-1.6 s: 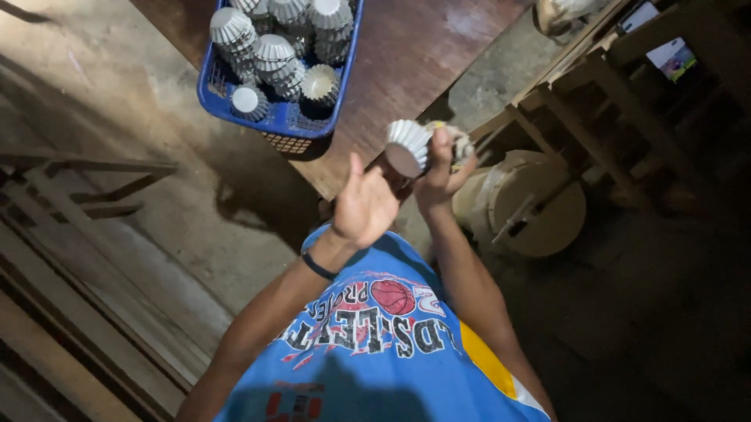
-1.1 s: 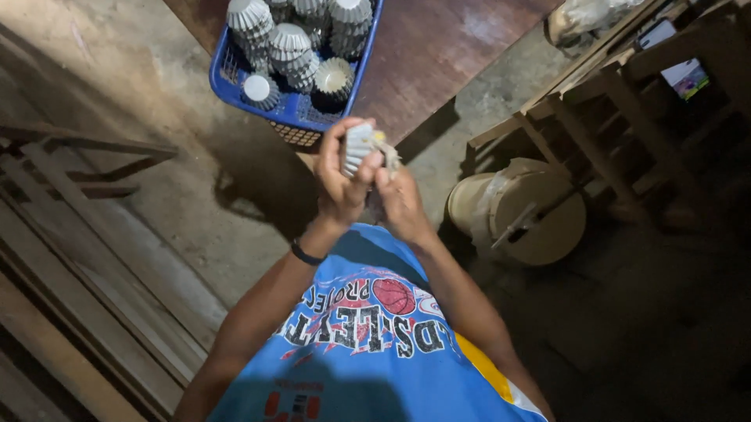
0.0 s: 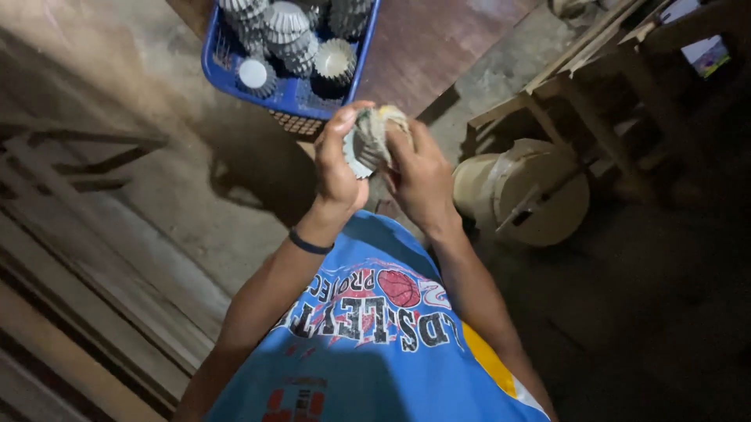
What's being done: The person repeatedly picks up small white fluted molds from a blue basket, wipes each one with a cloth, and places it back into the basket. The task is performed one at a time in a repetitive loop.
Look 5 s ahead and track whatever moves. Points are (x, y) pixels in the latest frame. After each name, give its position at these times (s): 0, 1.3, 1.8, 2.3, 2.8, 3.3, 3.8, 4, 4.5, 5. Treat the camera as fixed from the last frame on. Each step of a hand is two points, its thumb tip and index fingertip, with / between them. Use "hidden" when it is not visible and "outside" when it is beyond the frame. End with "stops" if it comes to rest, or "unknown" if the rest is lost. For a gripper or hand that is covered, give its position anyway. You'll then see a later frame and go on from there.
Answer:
dirty beige cloth: (380, 132) (362, 150) (416, 198) (435, 212) (429, 225) (439, 211) (401, 214) (436, 212) (411, 210) (394, 202)
white fluted mold: (361, 148) (362, 152) (377, 179) (417, 173) (427, 189) (422, 189) (391, 169) (276, 89) (263, 74) (251, 73)
white fluted mold: (336, 59) (336, 59) (336, 59) (336, 59) (336, 59) (336, 59) (336, 59) (336, 59) (336, 59) (344, 71)
left hand: (348, 114)/(367, 102) (364, 117)/(377, 130) (380, 145)/(391, 163) (424, 153)/(430, 152) (431, 177)/(442, 171) (422, 179)/(437, 167) (388, 150)/(402, 152) (293, 85)/(264, 65) (280, 78)/(249, 47) (329, 89)/(350, 50)
right hand: (380, 159)/(384, 126) (373, 159)/(367, 145) (389, 188)/(385, 179) (434, 213)/(433, 194) (418, 235)/(402, 206) (441, 212)/(443, 219) (423, 216)/(421, 194) (441, 215)/(451, 185) (417, 215)/(431, 189) (399, 214)/(414, 184)

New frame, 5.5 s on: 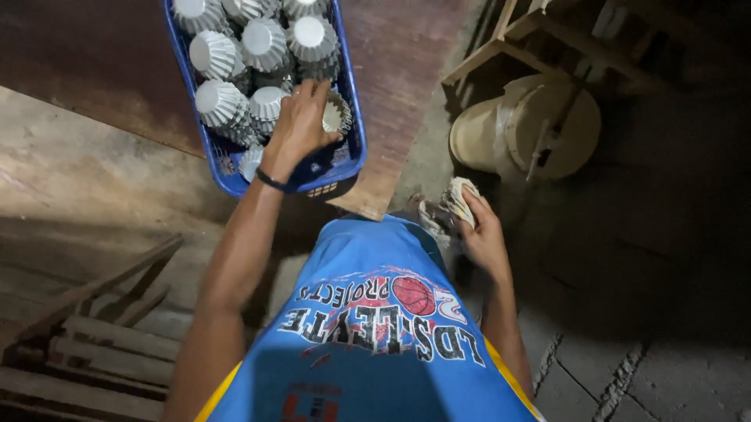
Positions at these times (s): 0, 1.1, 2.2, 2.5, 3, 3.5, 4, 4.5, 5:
dirty beige cloth: (453, 206) (462, 186) (494, 228) (505, 241) (514, 245) (518, 237) (537, 244) (495, 215) (510, 197)
white fluted mold: (333, 115) (453, 169) (490, 209) (493, 216) (508, 226) (545, 237) (522, 228) (499, 216) (508, 206)
left hand: (336, 139)/(327, 84) (447, 168)/(454, 139) (475, 214)/(490, 180) (483, 218)/(493, 185) (505, 229)/(511, 194) (563, 241)/(563, 210) (506, 237)/(532, 187) (514, 223)/(490, 184) (519, 213)/(514, 174)
right hand: (459, 221)/(460, 188) (470, 211)/(451, 162) (512, 254)/(487, 232) (521, 262)/(493, 239) (532, 268)/(504, 239) (526, 253)/(516, 233) (542, 234)/(523, 208) (504, 262)/(492, 190) (504, 217)/(500, 179)

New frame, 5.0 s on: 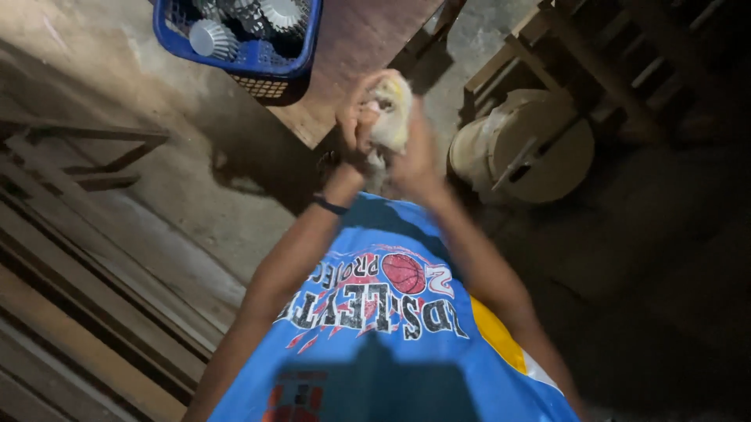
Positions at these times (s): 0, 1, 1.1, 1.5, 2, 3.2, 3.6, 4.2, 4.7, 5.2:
dirty beige cloth: (391, 114) (415, 111) (422, 112) (371, 122) (362, 130) (358, 99) (414, 156) (390, 135) (367, 101) (329, 60)
white fluted mold: (375, 111) (305, 66) (242, 44) (226, 40) (215, 36) (270, 58) (200, 21) (212, 42) stops
white fluted mold: (282, 12) (282, 12) (282, 12) (282, 12) (282, 12) (282, 12) (282, 12) (282, 12) (293, 11) (289, 39)
left hand: (375, 113)/(394, 78) (320, 66)/(304, 42) (256, 40)/(228, 13) (238, 37)/(218, 9) (227, 55)/(203, 11) (273, 85)/(273, 35) (211, 40)/outside outside outside (262, 1)/outside
right hand: (375, 130)/(389, 93) (453, 79)/(419, 93) (454, 81)/(428, 91) (389, 94)/(378, 96) (381, 110)/(374, 105) (344, 125)/(373, 86) (393, 154)/(416, 163) (369, 132)/(391, 137) (346, 93)/(357, 90) (299, 54)/(318, 40)

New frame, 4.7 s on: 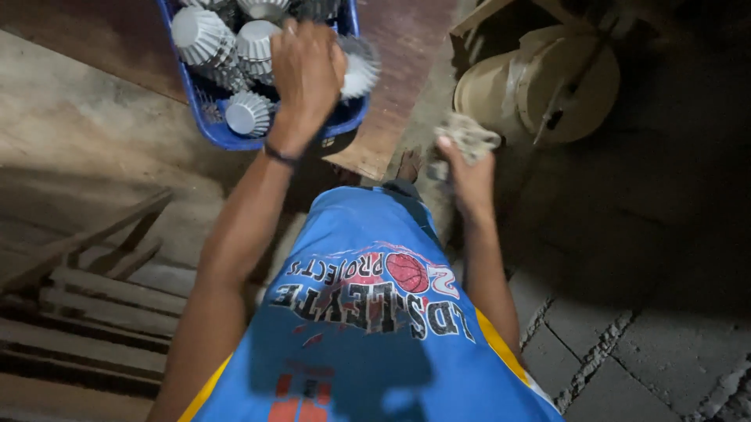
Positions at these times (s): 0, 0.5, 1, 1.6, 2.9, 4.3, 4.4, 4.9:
dirty beige cloth: (465, 141) (445, 129) (533, 129) (498, 176) (488, 143) (431, 153) (433, 155) (422, 110)
white fluted mold: (356, 70) (399, 122) (452, 128) (466, 142) (477, 162) (245, 116) stops
white fluted mold: hidden (330, 62) (330, 62) (330, 62) hidden (336, 63) (334, 61) (371, 104)
left hand: (333, 46)/(331, 41) (377, 103)/(402, 84) (434, 106)/(460, 93) (463, 125)/(476, 107) (500, 157)/(493, 134) (332, 93)/(333, 43) (332, 91)/(332, 42) (395, 146)/(390, 60)
right hand: (442, 140)/(445, 129) (417, 136)/(422, 110) (550, 131)/(555, 117) (487, 182)/(500, 171) (493, 146)/(481, 132) (452, 153)/(441, 137) (459, 158)/(445, 139) (404, 135)/(425, 80)

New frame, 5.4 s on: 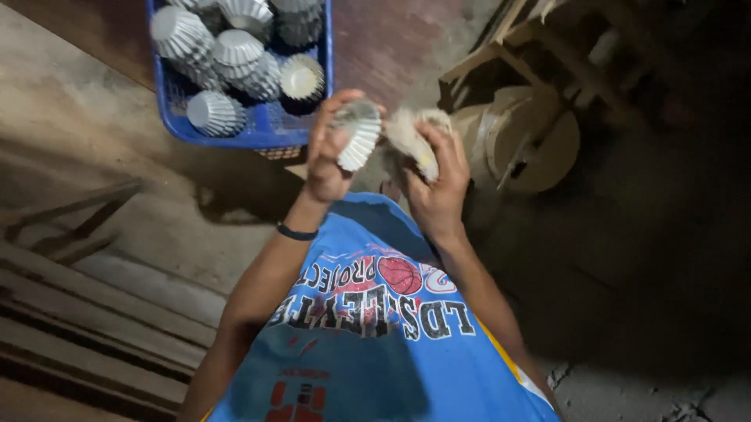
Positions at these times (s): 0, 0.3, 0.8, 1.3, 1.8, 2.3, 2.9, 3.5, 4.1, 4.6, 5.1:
dirty beige cloth: (415, 138) (412, 158) (449, 196) (488, 217) (457, 201) (482, 215) (512, 177) (486, 220) (486, 220) (494, 171) (461, 189)
white fluted mold: (357, 134) (394, 153) (413, 183) (435, 206) (436, 201) (459, 201) (448, 205) (480, 219) (421, 174) (429, 184) (449, 194)
left hand: (341, 133)/(356, 94) (407, 151)/(405, 128) (411, 174)/(428, 154) (435, 208)/(443, 182) (449, 214)/(450, 188) (470, 209)/(480, 186) (463, 199)/(465, 185) (502, 245)/(510, 215) (432, 172)/(432, 144) (442, 177)/(438, 160) (475, 204)/(464, 176)
right hand: (405, 157)/(416, 127) (400, 187)/(398, 150) (454, 212)/(445, 191) (495, 238)/(474, 216) (451, 230)/(440, 213) (473, 232)/(469, 224) (520, 190)/(512, 163) (483, 236)/(472, 217) (486, 235)/(482, 204) (507, 188)/(511, 149) (463, 167)/(452, 164)

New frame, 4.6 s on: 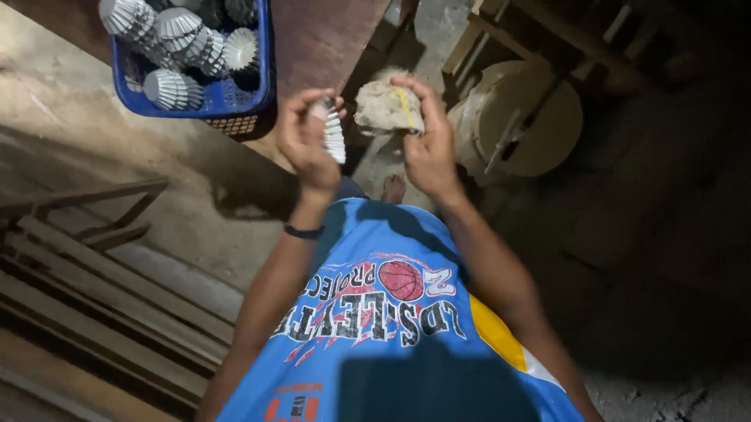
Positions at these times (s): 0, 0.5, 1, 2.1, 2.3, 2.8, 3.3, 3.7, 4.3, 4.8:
dirty beige cloth: (388, 107) (389, 145) (391, 111) (358, 136) (346, 128) (310, 106) (368, 100) (402, 126) (394, 159) (366, 141)
white fluted mold: (330, 129) (358, 142) (150, 80) (168, 90) stops
white fluted mold: (241, 49) (241, 49) (241, 49) (259, 54) (241, 43) (275, 95) (339, 98) (377, 107) (395, 129) (371, 111)
left hand: (319, 109)/(320, 94) (381, 150)/(358, 115) (158, 67)/(122, 51) (251, 77)/(247, 35) (233, 65)/(228, 3) (271, 119)/(270, 35) (344, 139)/(338, 30) (380, 111)/(383, 76) (376, 122)/(396, 97) (352, 104)/(370, 85)
right hand: (414, 129)/(397, 76) (389, 120)/(377, 118) (413, 92)/(392, 82) (395, 129)/(388, 111) (366, 113)/(366, 95) (355, 95)/(362, 70) (362, 126)/(377, 91) (396, 157)/(397, 111) (378, 186)/(385, 152) (366, 140)/(359, 127)

